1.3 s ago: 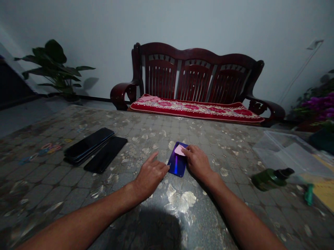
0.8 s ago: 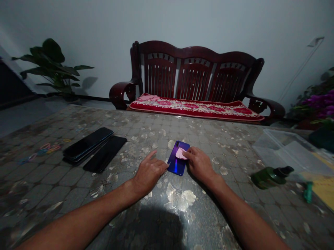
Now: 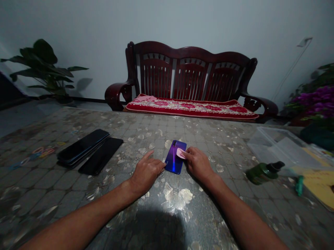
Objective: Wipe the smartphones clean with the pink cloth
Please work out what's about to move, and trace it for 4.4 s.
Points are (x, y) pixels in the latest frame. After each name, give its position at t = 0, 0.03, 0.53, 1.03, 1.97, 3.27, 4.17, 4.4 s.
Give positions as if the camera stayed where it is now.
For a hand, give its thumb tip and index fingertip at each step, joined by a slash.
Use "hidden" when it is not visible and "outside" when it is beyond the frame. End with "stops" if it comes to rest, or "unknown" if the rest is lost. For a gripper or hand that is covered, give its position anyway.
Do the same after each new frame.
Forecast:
purple-blue smartphone: (175, 157) (175, 157) (175, 157) (175, 156) (173, 151) (176, 153) stops
pink cloth: (181, 153) (181, 155) (188, 152) (188, 158) hidden (178, 148) (176, 149) (183, 142)
left hand: (163, 167)/(165, 168) (163, 167)/(165, 168) (169, 173)/(169, 163) (175, 176)/(172, 162) (172, 165)/(170, 154) (169, 167)/(170, 160) stops

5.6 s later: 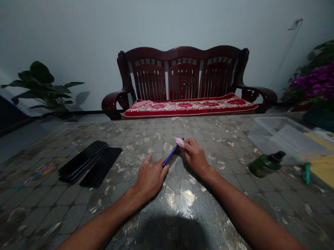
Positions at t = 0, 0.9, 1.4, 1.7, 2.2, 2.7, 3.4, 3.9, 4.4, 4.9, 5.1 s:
purple-blue smartphone: (173, 153) (174, 154) (175, 154) (176, 155) (172, 154) (168, 156) (166, 155) (166, 156) (165, 155) stops
pink cloth: (180, 142) (170, 154) (191, 139) (190, 143) (181, 142) (176, 145) (172, 150) (171, 152) (172, 151) (174, 150) (177, 146)
left hand: (168, 165)/(167, 165) (167, 166)/(168, 164) (167, 166)/(167, 165) (164, 166)/(167, 161) (167, 162)/(166, 163) (166, 160)/(167, 158) (163, 158)/(167, 152) (161, 157)/(167, 154) stops
right hand: (184, 149)/(176, 146) (177, 161)/(165, 152) (191, 143)/(186, 142) (188, 145)/(184, 143) (184, 148)/(175, 143) (184, 153)/(173, 150) (183, 158)/(170, 147) (181, 161)/(169, 148) (181, 160)/(169, 154) (181, 160)/(173, 161) (182, 157)/(175, 159)

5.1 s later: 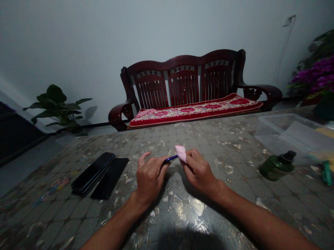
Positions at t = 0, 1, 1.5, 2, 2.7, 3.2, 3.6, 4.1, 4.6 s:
purple-blue smartphone: (171, 160) (172, 162) (173, 165) (177, 174) (179, 168) (176, 167) (176, 167) (174, 165) (174, 165)
pink cloth: (181, 153) (184, 157) (186, 155) (187, 154) (182, 151) (172, 172) (171, 161) stops
left hand: (167, 163)/(170, 160) (167, 161)/(165, 154) (171, 161)/(168, 155) (170, 156)/(173, 146) (167, 144)/(181, 142) (165, 144)/(179, 141) (166, 143)/(180, 140) (162, 142)/(176, 138) (162, 142)/(176, 138)
right hand: (186, 163)/(180, 166) (181, 160)/(182, 166) (182, 160)/(187, 166) (184, 155)/(186, 160) (189, 157)/(179, 151) (179, 174)/(173, 171) (178, 166)/(172, 163) (177, 167)/(171, 164) (180, 167)/(172, 161)

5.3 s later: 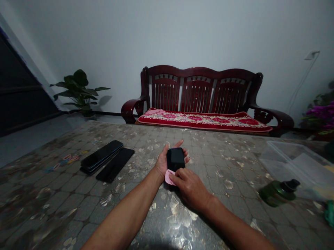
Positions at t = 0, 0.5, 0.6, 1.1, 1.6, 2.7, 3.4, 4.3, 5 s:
purple-blue smartphone: (176, 165) (178, 168) (178, 169) (177, 159) (176, 156) (175, 158) (176, 159) (176, 155) (182, 170)
pink cloth: (170, 177) (169, 186) (170, 187) (181, 167) (176, 167) (176, 171) (185, 166) (179, 169) (198, 160)
left hand: (169, 143)/(183, 142) (173, 156)/(191, 150) (174, 158)/(191, 154) (173, 143)/(184, 143) (167, 137)/(181, 139) (165, 137)/(182, 139) (165, 139)/(180, 139) (170, 137)/(172, 137) (182, 146)/(185, 143)
right hand: (174, 182)/(169, 177) (173, 188)/(168, 182) (173, 190)/(169, 184) (187, 175)/(179, 167) (180, 171)/(174, 163) (181, 175)/(174, 168) (189, 173)/(180, 162) (183, 176)/(174, 165) (196, 160)/(192, 157)

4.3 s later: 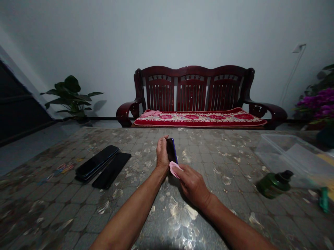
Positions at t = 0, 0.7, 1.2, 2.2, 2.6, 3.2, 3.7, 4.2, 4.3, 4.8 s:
purple-blue smartphone: (172, 156) (182, 170) (187, 174) (181, 170) stops
pink cloth: (175, 169) (195, 158) (192, 162) (191, 158) (187, 156) (184, 159) (184, 158) (183, 158) stops
left hand: (165, 138)/(167, 138) (178, 146)/(181, 143) (188, 151)/(187, 146) (179, 186)/(182, 178) (181, 195)/(184, 182) (182, 195)/(185, 184) (182, 194)/(185, 185) (185, 194)/(188, 184) (186, 193)/(188, 182) (185, 189)/(188, 177)
right hand: (180, 177)/(171, 166) (193, 159)/(188, 157) (192, 165)/(188, 161) (190, 158)/(189, 162) (190, 161)/(188, 164) (188, 163)/(185, 165) (188, 161)/(185, 164) stops

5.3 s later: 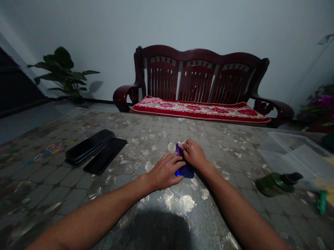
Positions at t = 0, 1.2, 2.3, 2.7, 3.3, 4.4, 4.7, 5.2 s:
pink cloth: (181, 145) (181, 145) (177, 147) (179, 151) (185, 153) (185, 159) (188, 152) (186, 156)
left hand: (181, 177)/(186, 165) (180, 176)/(186, 166) (180, 176)/(186, 167) (180, 176)/(185, 166) (179, 175)/(183, 166) (177, 173)/(178, 164) stops
right hand: (183, 148)/(181, 151) (184, 147)/(182, 150) (179, 149)/(177, 150) (182, 152)/(179, 154) (189, 156)/(187, 159) (189, 162)/(185, 164) (191, 156)/(187, 157) (189, 161)/(186, 162)

